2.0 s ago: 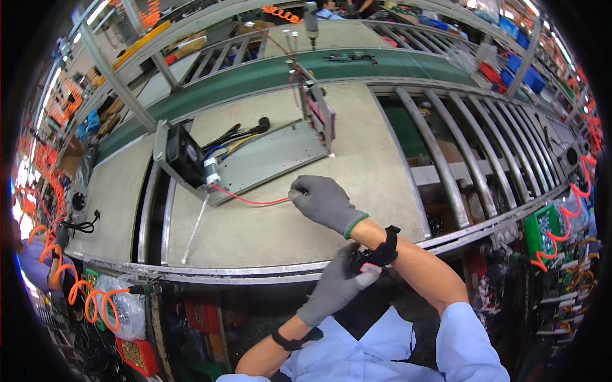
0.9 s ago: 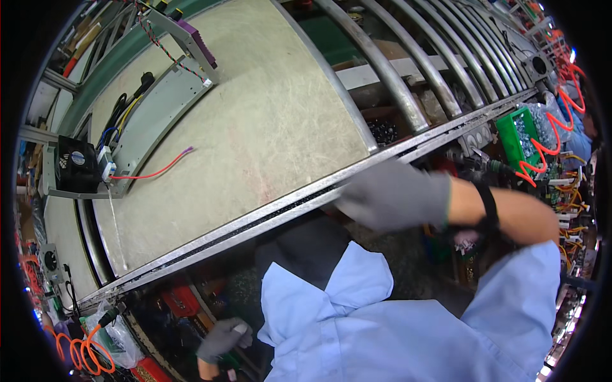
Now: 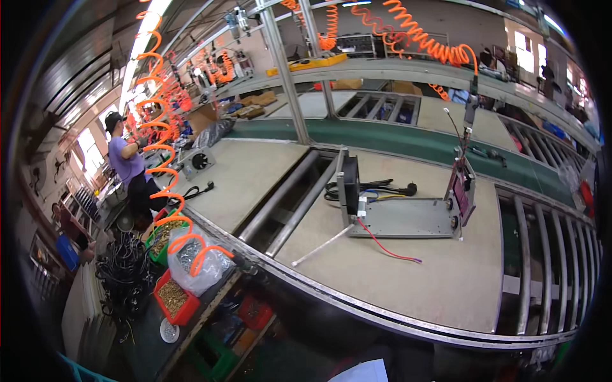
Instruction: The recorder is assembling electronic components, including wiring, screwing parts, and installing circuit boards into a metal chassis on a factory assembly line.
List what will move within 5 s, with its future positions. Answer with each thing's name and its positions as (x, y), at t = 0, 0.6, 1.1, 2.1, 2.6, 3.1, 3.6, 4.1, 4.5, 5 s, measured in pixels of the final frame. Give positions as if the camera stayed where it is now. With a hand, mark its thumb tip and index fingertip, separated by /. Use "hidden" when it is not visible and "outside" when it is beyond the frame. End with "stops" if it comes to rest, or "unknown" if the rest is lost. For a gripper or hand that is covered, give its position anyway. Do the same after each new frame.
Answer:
grey metal chassis with fan and wires: (404, 212) (404, 212) (404, 212) (402, 219) (435, 285) (434, 281) (439, 275) (432, 279) (428, 271) (426, 273)
left hand: (326, 376)/(326, 375) (321, 370)/(321, 368) outside (364, 244)/(369, 240) (407, 278)/(410, 270) (367, 235)/(376, 244) (374, 237)/(371, 236) (328, 281)/(324, 267) (184, 300)/(181, 292) (179, 295)/(180, 291)
right hand: (461, 369)/(463, 361) outside outside (414, 247)/(424, 240) (457, 294)/(475, 289) (450, 264)/(459, 277) (425, 273)/(420, 265) (421, 276)/(423, 254) (428, 269)/(427, 249) (445, 273)/(444, 251)

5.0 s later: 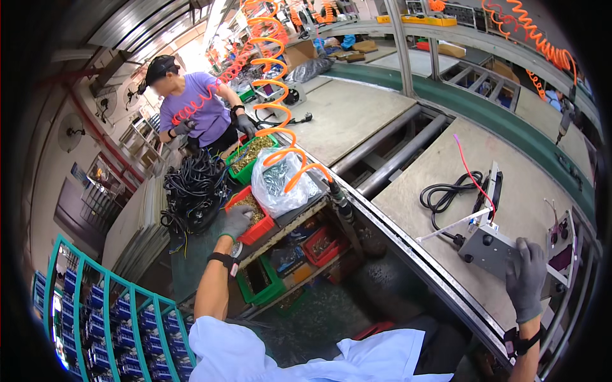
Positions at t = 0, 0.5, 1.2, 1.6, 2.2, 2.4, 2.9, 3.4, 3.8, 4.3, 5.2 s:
grey metal chassis with fan and wires: (499, 256) (504, 255) (512, 262) stops
silver pneumatic screwdriver: hidden hidden hidden hidden outside (461, 363) (443, 331) (464, 320) (461, 313) (461, 322) (483, 340)
left hand: (251, 215)/(253, 211) (249, 212)/(252, 208) (485, 295)/(490, 290) (482, 289)/(486, 286) (471, 309)/(468, 314) (470, 303)/(466, 310) (437, 277)/(440, 283) (318, 231)/(319, 227) (281, 193)/(280, 192) (270, 187)/(267, 185) (451, 290)/(454, 286)
right hand: (514, 263)/(521, 240) (525, 264)/(536, 249) (534, 359)/(549, 346) unknown

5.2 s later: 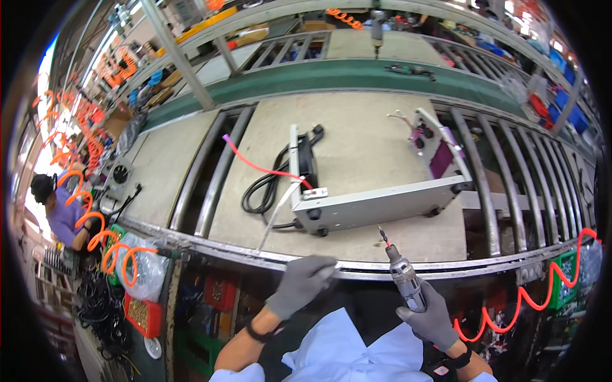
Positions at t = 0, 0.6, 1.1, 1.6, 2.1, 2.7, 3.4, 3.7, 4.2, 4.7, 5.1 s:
silver pneumatic screwdriver: (407, 285) (424, 281) (421, 268) (424, 269) (425, 268) (423, 267) (419, 297) (411, 299) (386, 309) (384, 311) (400, 293)
left hand: (331, 269)/(334, 262) (363, 222)/(353, 216) (403, 168)/(401, 172) (405, 186)/(398, 189) (409, 187)/(400, 189) (403, 187)/(398, 192) (377, 242)/(374, 239) (386, 235)/(385, 235) (362, 248)/(361, 257) (359, 255)/(361, 256) (359, 246)/(364, 241)
right hand: (398, 312)/(409, 280) (413, 306)/(426, 278) (410, 294)/(419, 269) (413, 296)/(423, 273) (413, 296)/(416, 285) (417, 283)/(413, 286) (409, 319)/(414, 305) (400, 321)/(407, 302) (380, 336)/(385, 312) (377, 334)/(381, 320) (392, 315)/(395, 303)

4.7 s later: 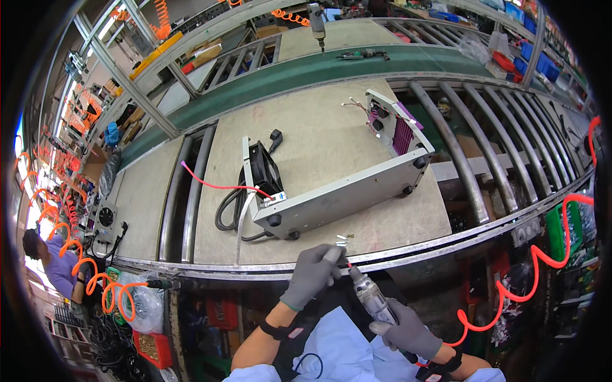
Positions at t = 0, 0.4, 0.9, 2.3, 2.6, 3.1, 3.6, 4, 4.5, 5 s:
silver pneumatic screwdriver: (375, 302) (386, 281) (355, 273) (340, 276) (340, 275) (370, 281) (401, 286) (374, 293) (366, 297) (396, 267)
left hand: (337, 250)/(341, 251) (337, 241)/(341, 236) (323, 248)/(325, 238) (312, 192)/(306, 198) (311, 192)/(303, 199) (326, 190)/(324, 184) (350, 226)/(350, 218) (338, 229)/(340, 240) (330, 246)/(335, 253) (344, 246)/(343, 239)
right hand: (372, 326)/(374, 311) (381, 306)/(384, 292) (350, 302)/(354, 283) (337, 293)/(337, 295) (338, 289)/(339, 296) (364, 309)/(369, 298) (394, 308)/(397, 296) (369, 317)/(375, 290) (363, 322)/(365, 302) (391, 285)/(392, 280)

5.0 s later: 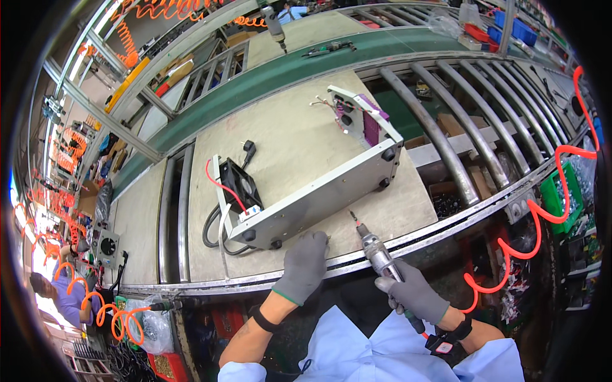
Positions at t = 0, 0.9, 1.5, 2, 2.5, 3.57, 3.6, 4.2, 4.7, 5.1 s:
silver pneumatic screwdriver: (382, 263) (381, 258) (382, 260) (380, 258) (379, 259) (378, 260) (378, 261) (386, 280) (372, 293) (362, 299)
left hand: (328, 247)/(326, 241) (343, 186)/(336, 191) (341, 201)/(338, 197) (343, 201)/(340, 199) (343, 202)/(339, 201) (341, 204)/(336, 202) (341, 203)/(336, 202) (337, 243)/(333, 237) (323, 235)/(326, 239) (317, 249)/(321, 257)
right hand: (378, 283)/(382, 276) (378, 283)/(384, 276) (379, 287)/(384, 276) (378, 284)/(383, 274) (377, 282)/(379, 278) (371, 281)/(384, 276) (370, 281)/(383, 276) (381, 304)/(390, 294) (368, 321)/(377, 304) (361, 327)/(369, 306)

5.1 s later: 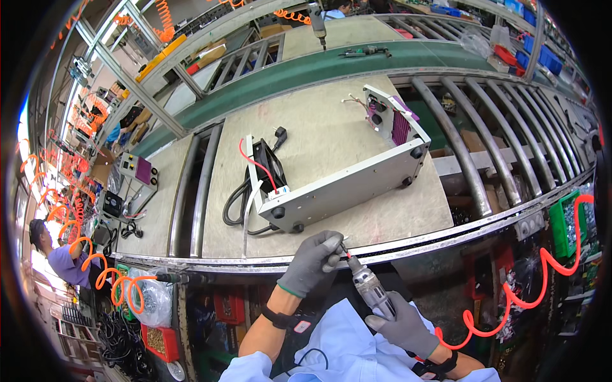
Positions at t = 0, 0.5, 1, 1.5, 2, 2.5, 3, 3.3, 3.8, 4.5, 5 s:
grey metal chassis with fan and wires: (339, 189) (339, 189) (339, 189) (339, 189) (339, 189) (339, 189) (339, 189) (339, 189) (343, 187) (312, 198) (327, 202)
silver pneumatic screwdriver: (373, 292) (378, 285) (356, 271) (350, 272) (343, 275) (341, 277) (340, 278) (338, 276) (412, 302) (529, 231) hidden
left hand: (337, 237)/(339, 246) (343, 239)/(338, 232) (295, 202)/(303, 194) (316, 183)/(313, 183) (315, 213)/(309, 207) (305, 216)/(302, 210) (302, 219)/(299, 212) (308, 217)/(306, 210) (329, 210)/(315, 194) (283, 230)/(281, 227) (313, 242)/(298, 229)
right hand: (368, 319)/(378, 300) (371, 310)/(379, 302) (349, 291)/(356, 288) (342, 291)/(350, 288) (338, 295)/(342, 292) (336, 296)/(338, 292) (333, 296)/(335, 292) (331, 295)/(336, 292) (419, 330)/(421, 304) (523, 248)/(530, 239) (517, 235)/(527, 228)

